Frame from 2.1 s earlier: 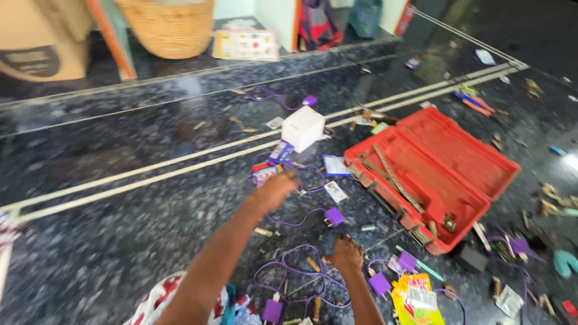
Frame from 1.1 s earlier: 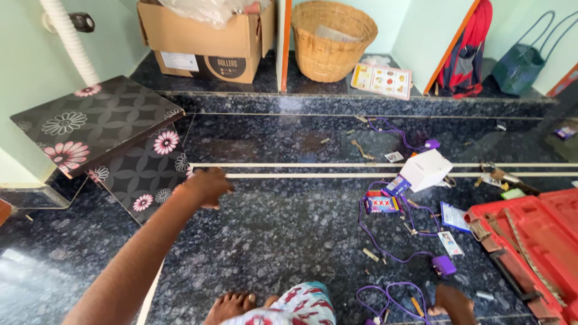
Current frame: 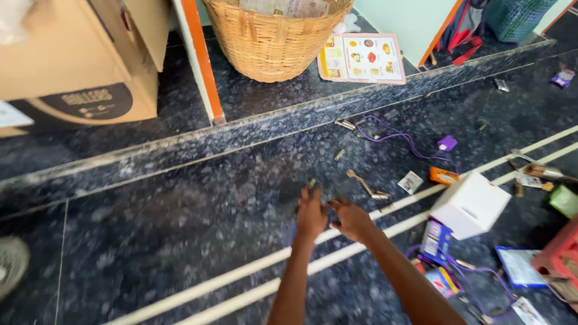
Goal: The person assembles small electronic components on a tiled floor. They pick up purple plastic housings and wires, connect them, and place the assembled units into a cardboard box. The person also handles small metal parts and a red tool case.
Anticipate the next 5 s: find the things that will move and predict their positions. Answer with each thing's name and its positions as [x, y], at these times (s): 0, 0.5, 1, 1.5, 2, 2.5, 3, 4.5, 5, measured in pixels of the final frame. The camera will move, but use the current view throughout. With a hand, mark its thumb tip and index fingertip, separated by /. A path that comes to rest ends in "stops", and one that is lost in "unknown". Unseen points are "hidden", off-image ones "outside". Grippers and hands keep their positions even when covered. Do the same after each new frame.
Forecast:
white cardboard box: [471, 206] [471, 206] [471, 206] [471, 206] [471, 206] [471, 206] [471, 206] [484, 211] [464, 212]
small metal bit: [311, 183] hidden hidden hidden hidden outside outside outside outside
left hand: [323, 204]/[320, 186] [325, 218]/[315, 194] [324, 216]/[319, 201] [318, 225]/[315, 207] [509, 282]/[520, 265] outside [566, 280]/[565, 272] [377, 241]/[384, 233] [393, 218]/[400, 207]
right hand: [333, 225]/[332, 202] [323, 211]/[319, 201] [352, 225]/[346, 220] [398, 236]/[390, 228] [550, 234]/[559, 230] outside/[577, 250] outside [444, 192]/[452, 173] [453, 225]/[469, 182]

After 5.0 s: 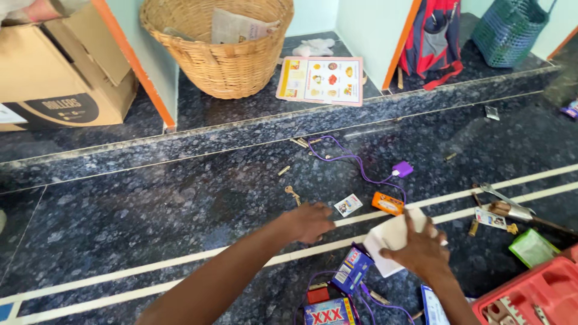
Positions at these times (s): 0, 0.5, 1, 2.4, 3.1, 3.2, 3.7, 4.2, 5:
white cardboard box: [396, 240] [369, 234] [219, 146] [214, 47] hidden hidden hidden hidden hidden
orange soap packet: [387, 204] [387, 204] [387, 204] [387, 204] [387, 204] [387, 204] [387, 204] [387, 204] [470, 254]
small white picture sachet: [348, 205] [348, 205] [348, 205] [348, 205] [348, 205] [348, 205] [348, 205] [356, 201] [398, 226]
bunch of metal pins: [300, 143] [300, 143] [300, 143] [300, 143] [300, 143] [300, 143] [294, 141] [311, 160] [355, 211]
left hand: [317, 239]/[328, 229] [278, 198]/[292, 191] [203, 135]/[209, 116] [209, 100]/[212, 64] [279, 198]/[280, 178] [288, 197]/[288, 178] [316, 165]/[312, 145] [338, 185]/[338, 173] [377, 234]/[388, 221]
right hand: [381, 254]/[406, 208] [364, 239]/[390, 196] [218, 164]/[238, 105] [227, 66]/[238, 59] [280, 209]/[285, 190] [286, 208]/[292, 190] [329, 199]/[338, 184] [335, 203]/[342, 186] [423, 261]/[432, 244]

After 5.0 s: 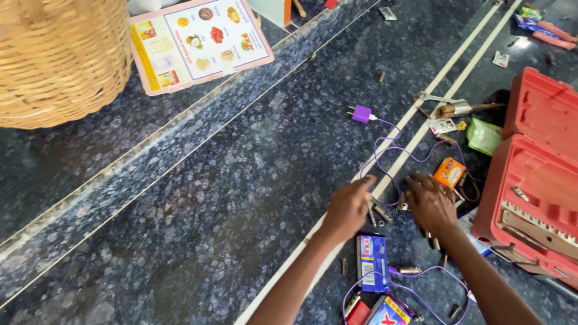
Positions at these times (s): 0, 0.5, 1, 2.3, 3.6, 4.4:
purple charger with cable: [361, 114] [361, 114] [361, 114] [361, 114] [377, 175] [386, 189]
dark blue soap packet with barcode: [372, 263] [378, 235] [421, 204] stops
small white picture sachet: [392, 185] [437, 191] [437, 191] hidden hidden hidden
bunch of metal pins: [377, 212] [409, 196] [409, 196] hidden hidden hidden
left hand: [365, 198]/[371, 178] [350, 219]/[347, 201] [367, 218]/[364, 195] [356, 228]/[361, 209] [409, 177]/[419, 168] [449, 234]/[443, 204]
right hand: [405, 195]/[406, 175] [335, 274]/[333, 249] [370, 290]/[359, 260] [402, 217]/[403, 210] [432, 192]/[416, 200] [490, 225]/[464, 204]

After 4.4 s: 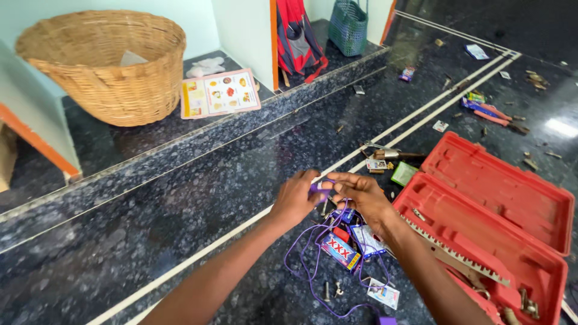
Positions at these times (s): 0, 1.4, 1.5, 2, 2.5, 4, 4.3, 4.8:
purple charger with cable: [318, 190] [379, 206] [370, 203] [320, 185] [274, 201] [222, 226] [241, 243] [257, 213]
left hand: [320, 196]/[316, 177] [390, 201]/[398, 192] [378, 198]/[385, 189] [311, 180]/[308, 176] [264, 200]/[268, 198] [190, 225]/[199, 231] [212, 249]/[220, 250] [235, 239]/[224, 238]
right hand: [337, 187]/[329, 178] [419, 199]/[419, 195] [416, 195]/[416, 192] [350, 217]/[343, 208] [291, 231]/[287, 236] [220, 258]/[228, 259] [240, 250]/[240, 244] [271, 292]/[274, 282]

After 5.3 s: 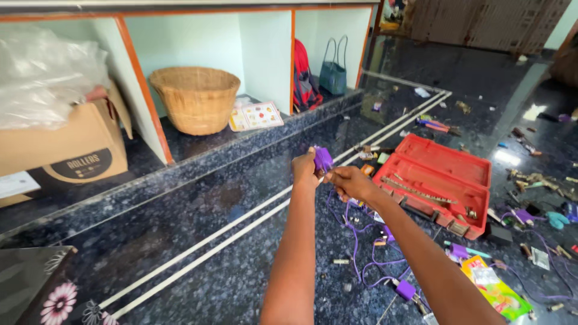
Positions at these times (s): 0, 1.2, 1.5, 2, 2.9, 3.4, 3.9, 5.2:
purple charger with cable: [322, 160] [302, 207] [308, 199] [353, 183] [361, 187] [345, 174] [340, 174] [292, 207]
left hand: [313, 147]/[316, 154] [298, 196]/[300, 203] [302, 188]/[305, 194] [342, 171]/[349, 176] [352, 173]/[360, 179] [331, 167]/[337, 167] [325, 166]/[330, 166] [284, 193]/[292, 196]
right hand: [331, 177]/[327, 183] [307, 196]/[309, 200] [318, 202]/[316, 206] [367, 200]/[366, 207] [373, 180]/[366, 178] [365, 197]/[362, 196] [361, 199]/[355, 204] [305, 184]/[301, 184]

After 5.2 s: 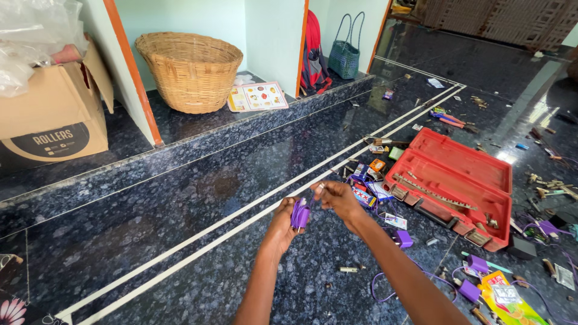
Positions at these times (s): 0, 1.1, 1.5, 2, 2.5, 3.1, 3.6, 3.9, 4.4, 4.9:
purple charger with cable: [300, 215] [291, 212] [302, 213] [304, 218] [299, 213] [286, 223] [298, 216] [303, 217] [308, 211] [335, 192]
left hand: [291, 198]/[300, 201] [280, 196]/[289, 199] [293, 197]/[300, 203] [300, 208]/[302, 201] [291, 202]/[296, 198] [279, 212]/[283, 211] [295, 208]/[293, 206] [301, 209]/[298, 207] [313, 207]/[307, 201] [336, 185]/[333, 179]
right hand: [317, 190]/[312, 189] [300, 203]/[300, 199] [311, 203]/[310, 201] [310, 205]/[311, 204] [300, 200]/[301, 200] [285, 209]/[286, 204] [304, 205]/[303, 198] [304, 205]/[303, 198] [305, 196]/[308, 194] [346, 170]/[348, 168]

